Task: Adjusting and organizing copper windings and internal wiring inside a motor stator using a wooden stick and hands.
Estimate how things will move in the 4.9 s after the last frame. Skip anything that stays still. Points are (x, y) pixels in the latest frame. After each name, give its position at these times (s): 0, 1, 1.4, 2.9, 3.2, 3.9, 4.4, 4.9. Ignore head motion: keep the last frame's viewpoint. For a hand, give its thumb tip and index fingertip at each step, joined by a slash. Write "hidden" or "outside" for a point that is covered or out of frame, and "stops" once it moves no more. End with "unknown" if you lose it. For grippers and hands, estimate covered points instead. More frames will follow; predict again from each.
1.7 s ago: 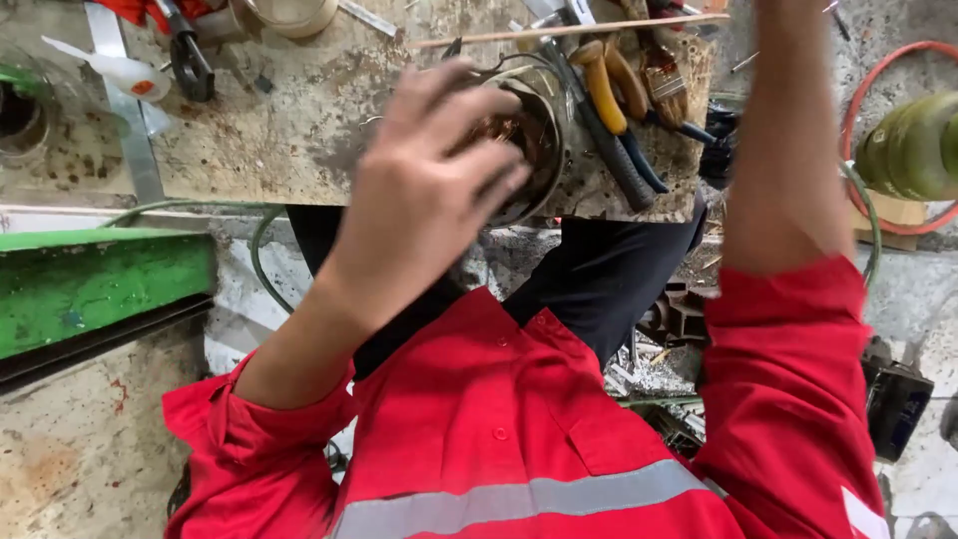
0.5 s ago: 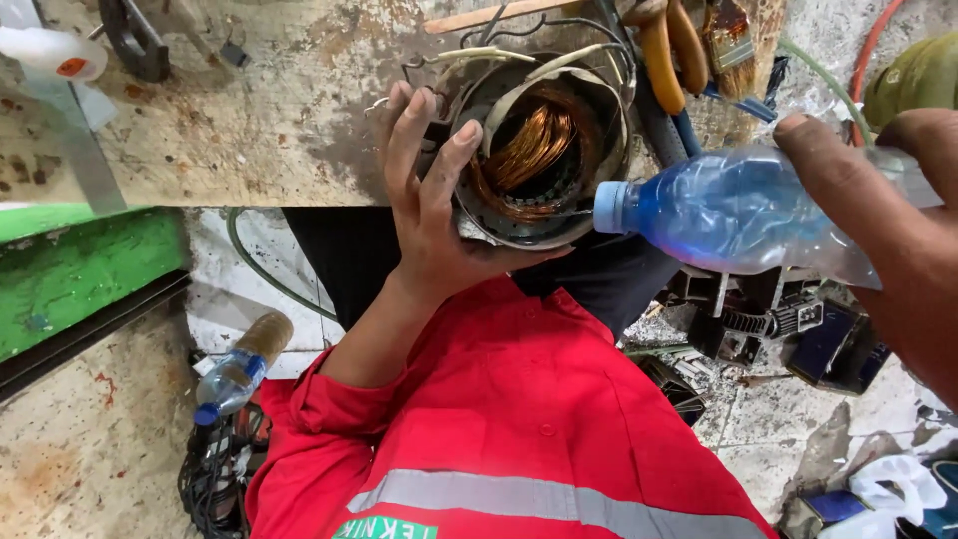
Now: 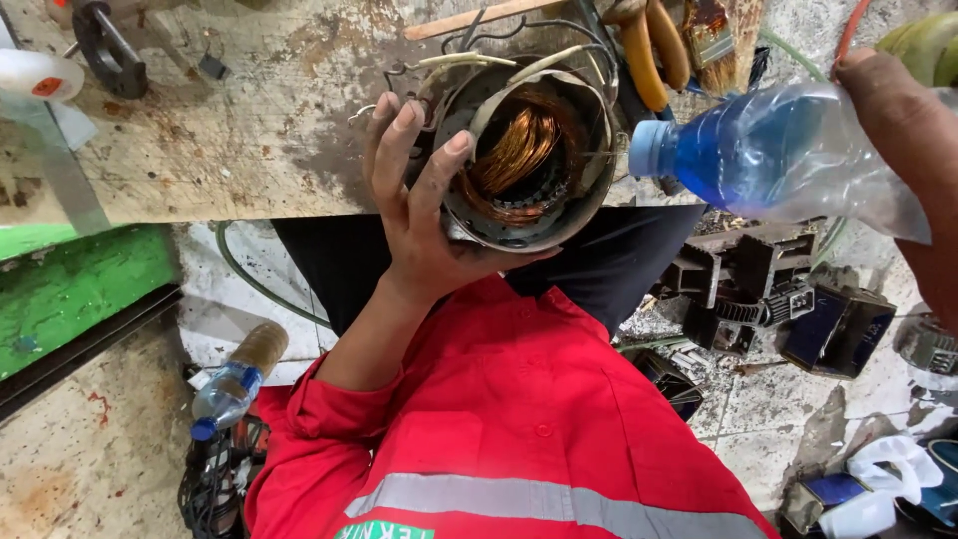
motor stator with copper windings: (524, 154) (529, 157) (528, 158) (537, 165) (537, 166) (546, 160) (541, 148) (543, 149)
clear plastic bottle of blue liquid: (793, 153) (759, 182) (727, 194) hidden hidden hidden hidden hidden
long flat wooden stick: (494, 13) (494, 13) (494, 13) hidden hidden hidden (709, 43) (709, 43)
small mallet with yellow tip and dark grip: (632, 82) (632, 82) (632, 82) (632, 82) (632, 82) (632, 82) (630, 94) (706, 85)
left hand: (555, 234)/(461, 146) (550, 238)/(464, 152) (553, 241)/(466, 155) (608, 243)/(519, 77) (596, 245)/(532, 85) (568, 161)/(544, 42) (580, 202)/(561, 6) (575, 176)/(560, 14)
right hand: (853, 55)/(844, 83) (787, 100)/(911, 48) (766, 140)/(832, 82) unknown

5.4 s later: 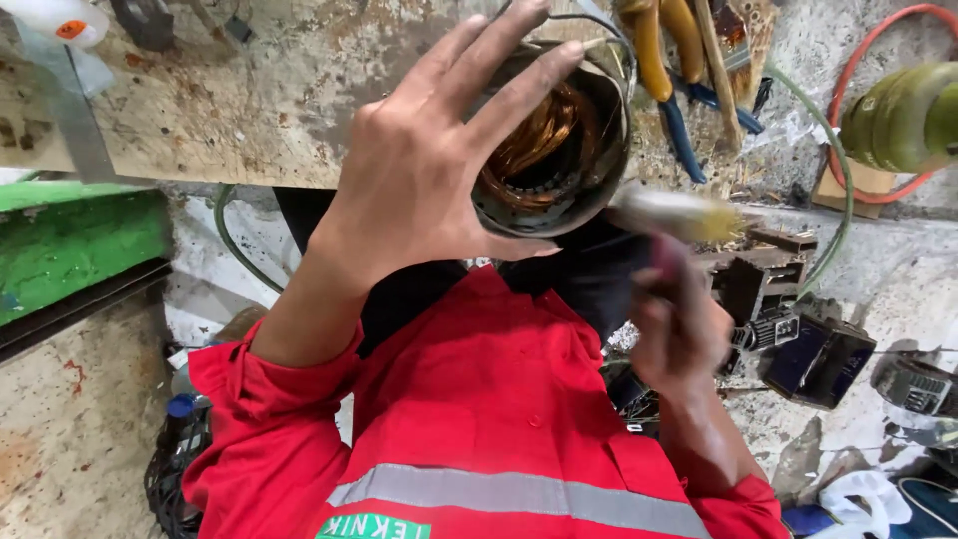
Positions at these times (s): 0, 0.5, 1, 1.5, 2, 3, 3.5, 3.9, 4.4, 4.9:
motor stator with copper windings: (546, 139) (550, 141) (549, 138) (558, 143) (556, 148) (565, 155) (570, 150) (555, 154) (565, 153) (565, 153)
small mallet with yellow tip and dark grip: (671, 273) (745, 257) (762, 241) (674, 266) (669, 235) (642, 103) stops
beige strip of masking tape: (594, 69) (594, 69) (594, 69) (594, 69) (594, 69) (594, 69) (594, 69) (594, 69) (646, 150) (650, 161)
left hand: (583, 251)/(569, 56) (593, 234)/(569, 48) (594, 227)/(572, 49) (596, 236)/(584, 54) (591, 252)/(581, 57) (575, 150)/(546, 6) (565, 159)/outside (518, 147)/outside (575, 159)/(568, 142) (589, 166)/(578, 152)
right hand: (647, 295)/(673, 248) (695, 284)/(692, 244) (731, 267)/(714, 250) (746, 296)/(730, 281) (740, 272)/(749, 259) (700, 53)/(684, 45) unknown

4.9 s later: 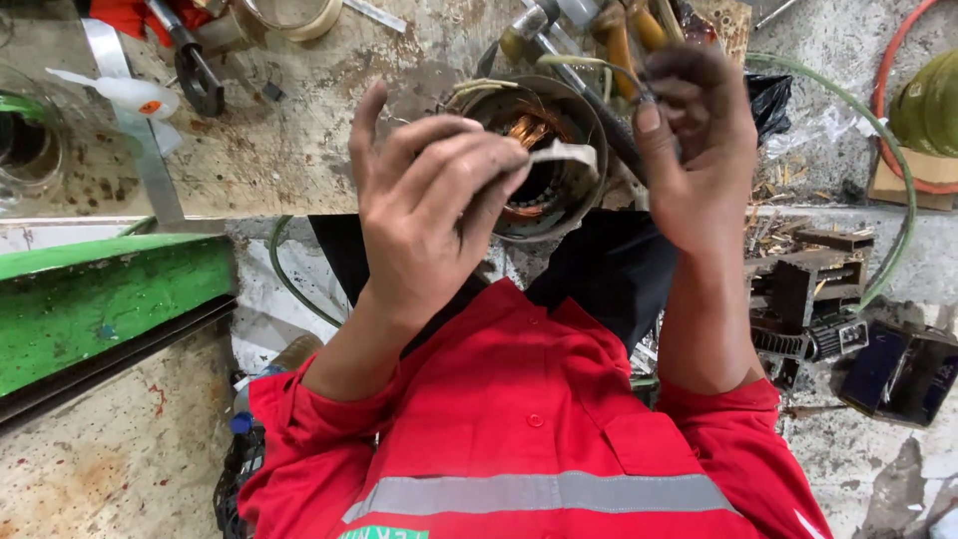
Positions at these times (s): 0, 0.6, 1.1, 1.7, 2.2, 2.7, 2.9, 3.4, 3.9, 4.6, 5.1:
motor stator with copper windings: (524, 157) (538, 157) (556, 157) (536, 167) (534, 167) (541, 170) (539, 180) (542, 169) (545, 160) (553, 157) (540, 165)
long flat wooden stick: (669, 21) (669, 21) (669, 21) (670, 36) (783, 80) (776, 182) (779, 198) (763, 234) (759, 241) (782, 215) (764, 193)
beige strip of masking tape: (561, 153) (691, 201) (576, 85) (600, 70) (541, 74) (535, 75) (576, 94) (594, 116) (597, 132) (606, 155) (608, 152)
left hand: (534, 167)/(522, 156) (574, 197)/(536, 59) (600, 163)/(589, 137) (597, 124)/(582, 116) (554, 119)/(568, 149) (540, 116)/(553, 144) (552, 152)/(572, 161) (561, 155)/(550, 175) (553, 161)/(547, 183) (560, 145)/(560, 163) (544, 151)/(545, 165)
right hand: (640, 113)/(655, 81) (636, 159)/(624, 149) (673, 117)/(677, 67) (666, 42)/(696, 2) (732, 124)/(743, 82) (831, 199)/(790, 194) (746, 211)/(707, 194) (785, 262)/(693, 239) (787, 291)/(699, 266) (762, 206)/(741, 259) (809, 229)/(729, 255)

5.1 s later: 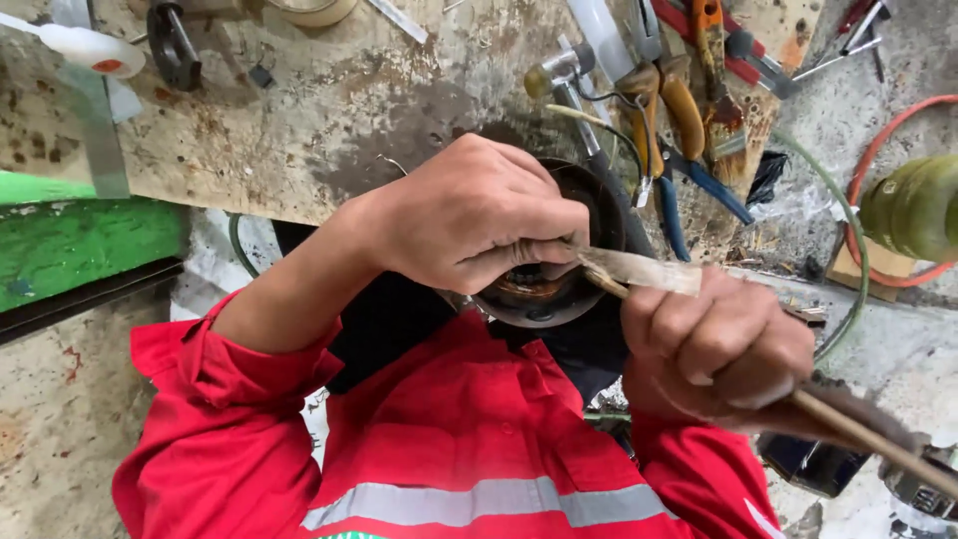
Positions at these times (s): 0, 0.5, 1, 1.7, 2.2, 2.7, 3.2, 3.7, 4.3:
motor stator with copper windings: (542, 247) (562, 240) (573, 223) (535, 254) (535, 254) (535, 254) (535, 254) (534, 246) (517, 258)
long flat wooden stick: (793, 394) (771, 433) (711, 375) (857, 292) (582, 79) (640, 76) (647, 87) (653, 112) (653, 112)
beige strip of masking tape: (621, 266) (621, 283) (614, 287) (592, 205) (782, 359) (444, 291) (421, 196) (406, 133) (406, 133)
left hand: (550, 235)/(548, 251) (552, 229)/(556, 256) (555, 222)/(571, 253) (574, 257)/(572, 270) (698, 367)/(715, 367) (245, 238)/(309, 232) unknown
right hand: (828, 435)/(723, 398) (821, 442)/(718, 409) (762, 374)/(722, 402) outside/(910, 402) (640, 161)/(642, 126) (657, 138)/(691, 79) (669, 178)/(680, 160) (567, 317)/(574, 289) (566, 280)/(511, 213)

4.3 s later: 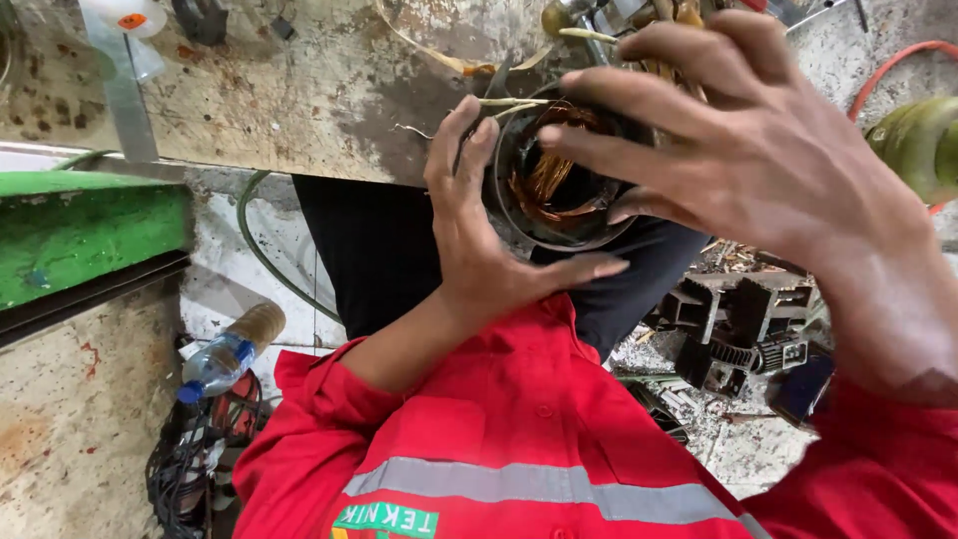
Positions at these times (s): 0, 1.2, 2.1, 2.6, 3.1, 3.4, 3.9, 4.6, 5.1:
motor stator with copper windings: (566, 168) (540, 123) (566, 119) (561, 117) (557, 116) (554, 115) (580, 110) (571, 117) (564, 125)
long flat wooden stick: (668, 22) (668, 22) (668, 22) (668, 22) (668, 22) (668, 22) (668, 22) (853, 200) (805, 231)
left hand: (614, 270)/(493, 129) (592, 195)/(465, 50) (572, 123)/(560, 6) unknown
right hand: (605, 199)/(554, 129) (581, 175)/(541, 89) (689, 167)/(698, 135) (703, 165)/(694, 147) (698, 161)/(687, 146) (689, 157)/(681, 141) (688, 143)/(684, 128) (867, 147)/(876, 100) (905, 289)/(812, 256)

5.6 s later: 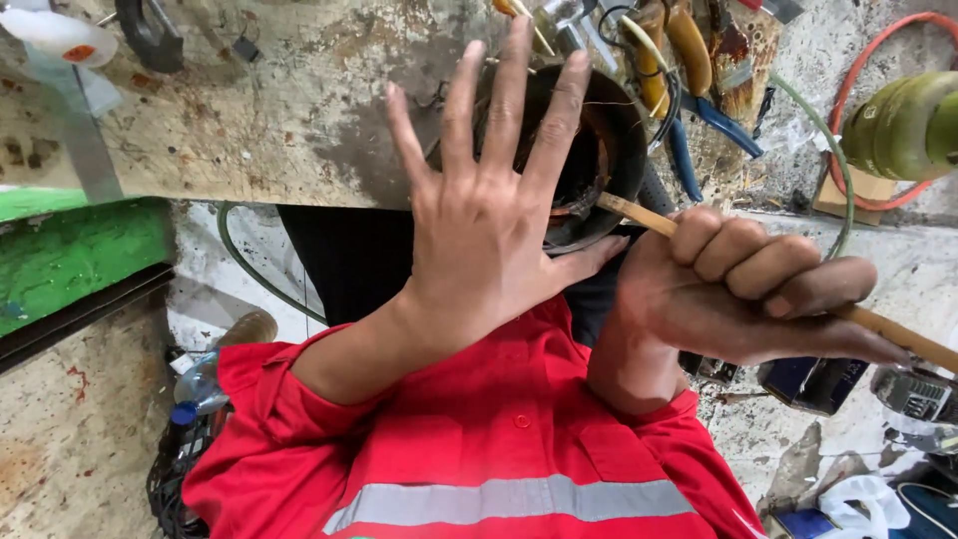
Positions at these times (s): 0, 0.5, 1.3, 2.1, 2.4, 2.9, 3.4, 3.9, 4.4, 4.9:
motor stator with copper windings: (569, 157) (576, 147) (595, 142) (588, 144) (598, 154) (570, 158) (570, 153) (569, 154) (575, 153) (592, 164)
long flat wooden stick: (793, 287) (779, 317) (718, 347) (716, 336) (731, 346) (782, 250) (787, 238) (788, 245) (776, 271) (758, 359)
left hand: (645, 245)/(584, 71) (655, 228)/(561, 56) (663, 233)/(567, 40) (643, 222)/(568, 36) (630, 219)/(581, 12) (577, 216)/(604, 14) (588, 215)/(601, 5) (585, 215)/(600, 16) (570, 219)/(608, 13) (581, 209)/(625, 52)
right hand: (878, 368)/(784, 306) (877, 374)/(776, 319) (803, 420)/(717, 347) (808, 362)/(728, 327) (816, 387)/(725, 334) (930, 344)/(840, 303) (918, 305)/(811, 278) (904, 316)/(799, 281) (870, 333)/(778, 292) (755, 336)/(727, 297)

